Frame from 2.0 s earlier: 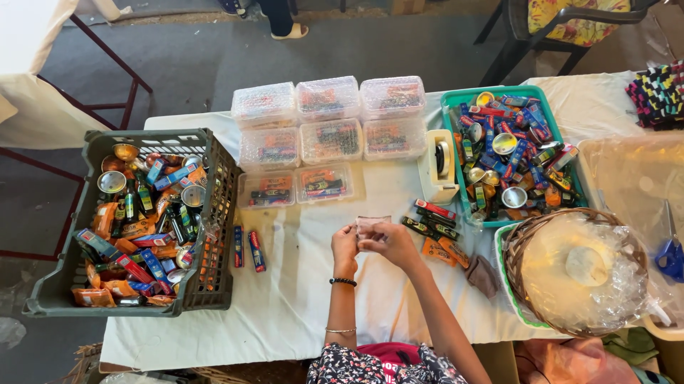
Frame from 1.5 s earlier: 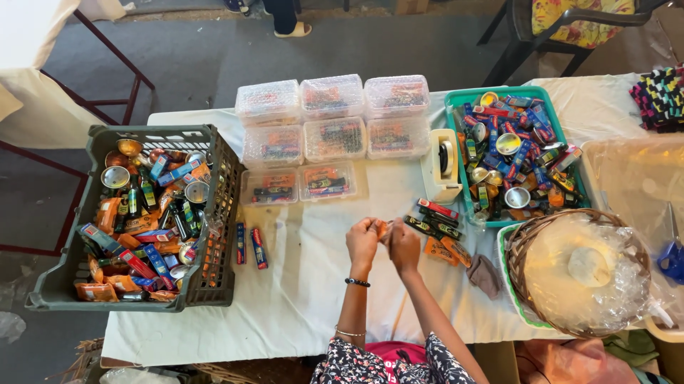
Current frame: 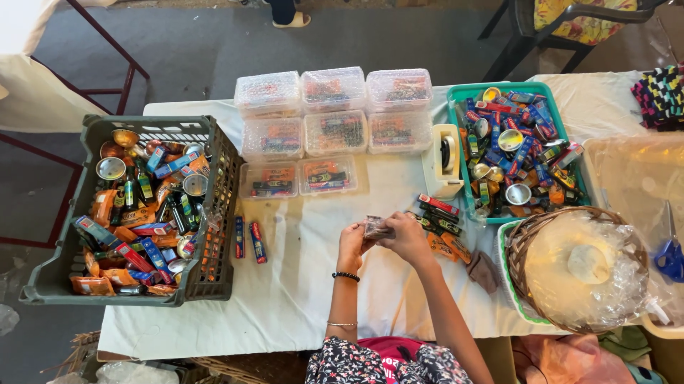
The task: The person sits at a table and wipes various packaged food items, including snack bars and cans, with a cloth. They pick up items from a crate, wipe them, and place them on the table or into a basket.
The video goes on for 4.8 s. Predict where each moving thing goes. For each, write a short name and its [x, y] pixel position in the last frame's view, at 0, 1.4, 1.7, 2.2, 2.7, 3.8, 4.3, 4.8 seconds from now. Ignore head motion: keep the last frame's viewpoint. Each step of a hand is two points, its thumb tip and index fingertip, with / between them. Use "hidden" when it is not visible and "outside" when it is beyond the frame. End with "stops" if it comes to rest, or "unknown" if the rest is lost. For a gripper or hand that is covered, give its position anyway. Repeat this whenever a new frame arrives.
orange snack packet: hidden [380, 242] [386, 248] [383, 249] [386, 251] hidden [374, 223] [344, 223]
gray-brown wiping cloth: [376, 227] [401, 228] [401, 218] [396, 219] [389, 217] [368, 219] [378, 233] [407, 224]
left hand: [365, 220]/[372, 223] [373, 224]/[378, 228] [378, 229]/[382, 234] [374, 229]/[378, 233] [375, 229]/[378, 233] [370, 215]/[377, 214] [369, 212]/[373, 215] [326, 212]/[333, 212]
right hand: [379, 242]/[381, 227] [402, 222]/[406, 215] [393, 221]/[400, 205] [390, 229]/[395, 205] [389, 225]/[415, 186] [369, 218]/[368, 206] [384, 215]/[382, 224] [426, 209]/[406, 215]

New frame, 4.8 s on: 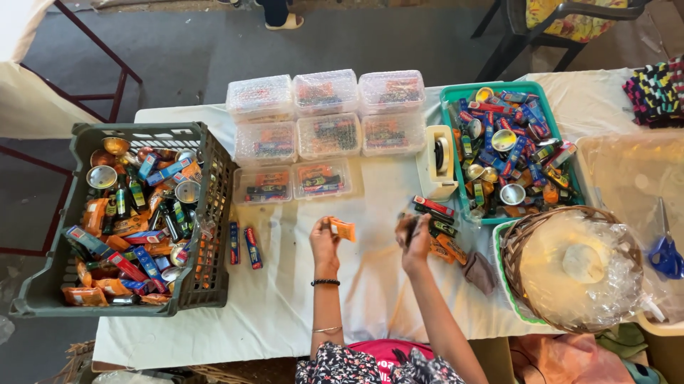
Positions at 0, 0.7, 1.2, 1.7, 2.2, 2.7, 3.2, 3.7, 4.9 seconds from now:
orange snack packet: [342, 228] [351, 232] [357, 234] [360, 232] [355, 240] [363, 240] [371, 239] [379, 238] hidden
gray-brown wiping cloth: [406, 228] [363, 225] [371, 235] [379, 234] [371, 222] [355, 249] [358, 253] [385, 239] [361, 244]
left hand: [324, 217]/[331, 217] [361, 225]/[359, 220] [343, 226]/[345, 222] [348, 218]/[359, 221] [342, 222]/[346, 226] [351, 235]/[357, 243] [346, 242]/[353, 244] [364, 229]/[370, 227] [354, 227]/[361, 232]
right hand: [425, 214]/[404, 220] [366, 230]/[355, 224] [363, 236]/[360, 229] [372, 233]/[373, 231] [369, 230]/[366, 215] [361, 261]/[354, 238] [358, 260]/[354, 248] [376, 243]/[376, 239] [367, 257]/[360, 234]

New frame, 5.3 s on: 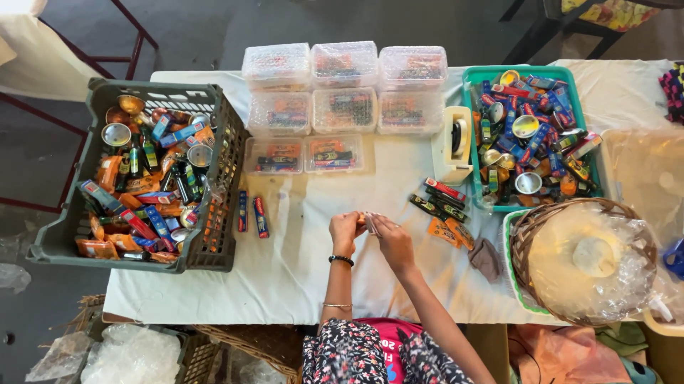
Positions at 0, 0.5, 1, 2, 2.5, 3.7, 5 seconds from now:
gray-brown wiping cloth: [371, 224] [399, 221] [374, 222] [390, 226] [379, 209] [348, 203] [348, 220]
left hand: [357, 212]/[362, 215] [364, 198]/[375, 205] [363, 206]/[367, 218] [367, 197]/[379, 201] [377, 202]/[387, 204] [352, 194]/[379, 186] [349, 193]/[371, 179]
right hand: [377, 231]/[372, 215] [391, 221]/[390, 218] [371, 236]/[372, 205] [382, 224]/[380, 228] [383, 215]/[379, 194] [352, 216]/[346, 194] [353, 227]/[343, 210]

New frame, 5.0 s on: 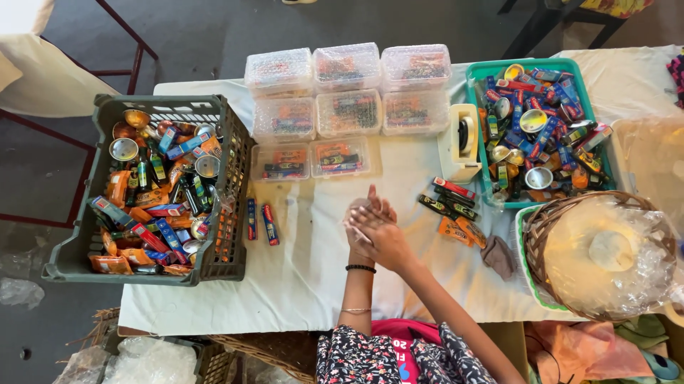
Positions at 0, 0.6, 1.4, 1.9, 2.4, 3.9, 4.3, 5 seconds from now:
orange snack packet: hidden [359, 222] [370, 217] hidden hidden [396, 213] [394, 214] [392, 217]
gray-brown wiping cloth: [356, 228] [393, 245] [404, 240] [374, 209] [371, 220] [413, 217] [389, 200] [405, 227]
left hand: [356, 200]/[377, 186] [349, 199]/[350, 211] [356, 196]/[367, 194] [371, 202]/[381, 202] [359, 205]/[376, 203] [384, 197]/[393, 193] [377, 201]/[386, 203] [380, 199]/[385, 196]
right hand: [361, 236]/[351, 219] [401, 246]/[388, 243] [423, 235]/[414, 227] [382, 223]/[376, 199] [378, 240]/[366, 222] [408, 214]/[404, 212] [398, 218]/[404, 195] [407, 225]/[406, 217]

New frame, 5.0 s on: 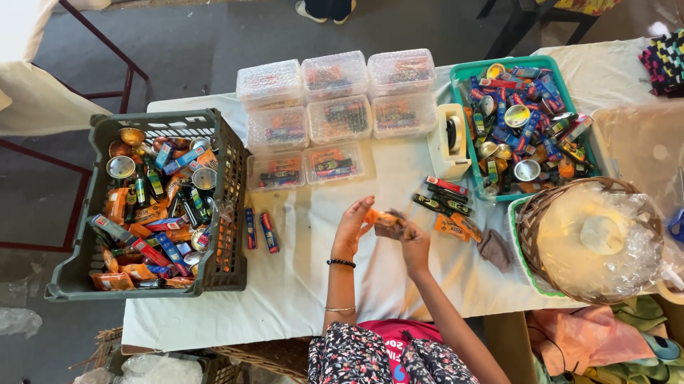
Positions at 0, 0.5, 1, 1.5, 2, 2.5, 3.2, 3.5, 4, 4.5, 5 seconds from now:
orange snack packet: [381, 219] [379, 217] [381, 212] [380, 210] [378, 207] [380, 204] [377, 207] [375, 209] [394, 211] [390, 216] [384, 246]
gray-brown wiping cloth: [394, 227] [415, 213] [388, 222] [394, 217] [389, 218] [389, 220] [381, 210] [384, 214] [397, 225] [415, 202] [425, 211]
left hand: [367, 201]/[372, 199] [372, 204]/[373, 204] [381, 209]/[385, 209] [373, 199]/[377, 201] [378, 205]/[380, 202] [379, 199]/[379, 199] [379, 192]/[378, 193] [370, 195]/[370, 196] [378, 195]/[388, 197] [376, 199]/[375, 199] [384, 224]/[379, 225]
right hand: [396, 225]/[394, 217] [417, 211]/[414, 206] [391, 218]/[393, 209] [398, 213]/[399, 207] [388, 211]/[394, 198] [394, 210]/[398, 205] [380, 219]/[384, 197] [391, 222]/[385, 204] [406, 213]/[407, 205] [414, 202]/[415, 194] [447, 209]/[448, 206]

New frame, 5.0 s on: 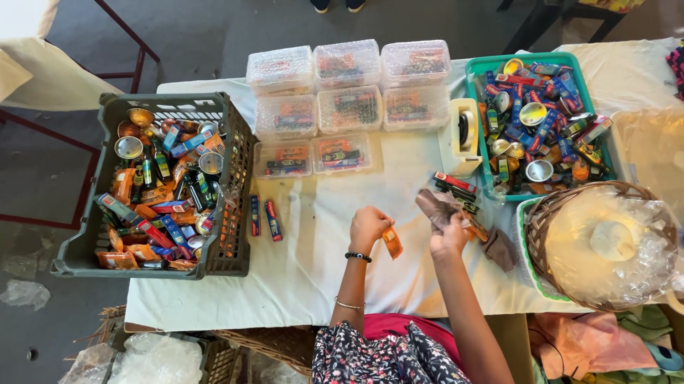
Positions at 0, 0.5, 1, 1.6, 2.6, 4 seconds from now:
orange snack packet: [391, 242] [385, 226] [378, 210] [397, 218] hidden [354, 221]
gray-brown wiping cloth: [435, 209] [389, 215] [396, 225] [401, 231] [376, 193] [372, 234]
left hand: [392, 220]/[388, 221] [379, 201]/[384, 205] [374, 198]/[381, 199] [383, 208]/[386, 205] [364, 197]/[364, 192] [361, 214]/[358, 219]
right hand: [457, 209]/[459, 205] [386, 221]/[385, 203] [401, 230]/[391, 210] [403, 221]/[406, 214] [374, 210]/[367, 206] [366, 236]/[367, 234]

